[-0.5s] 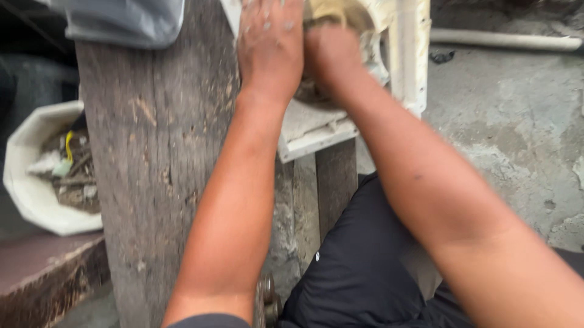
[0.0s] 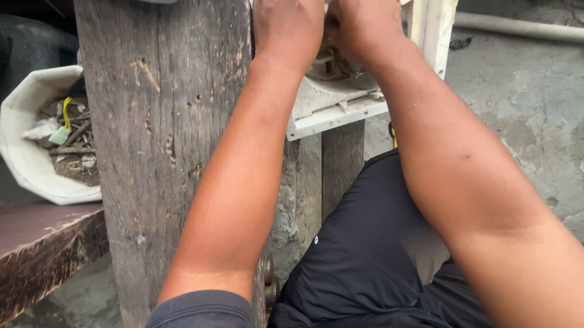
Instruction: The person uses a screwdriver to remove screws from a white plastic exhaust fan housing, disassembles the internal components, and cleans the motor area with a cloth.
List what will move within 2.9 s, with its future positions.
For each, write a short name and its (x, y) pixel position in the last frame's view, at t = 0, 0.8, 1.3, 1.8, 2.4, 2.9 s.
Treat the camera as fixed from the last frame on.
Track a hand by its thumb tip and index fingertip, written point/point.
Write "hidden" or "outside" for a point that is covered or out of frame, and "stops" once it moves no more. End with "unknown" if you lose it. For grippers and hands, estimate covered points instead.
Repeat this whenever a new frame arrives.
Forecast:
yellowish cleaning cloth: (340, 6) (337, 3) outside (333, 3) (328, 35) (359, 24)
left hand: outside/(310, 2) (301, 8)/outside (302, 18)/outside (286, 16)/outside (278, 30)/outside (310, 40)/outside
right hand: (331, 26)/(339, 20) (319, 49)/(326, 46) (315, 29)/(321, 22) (308, 35)/(317, 30) (314, 60)/(315, 60) (332, 58)/(341, 53)

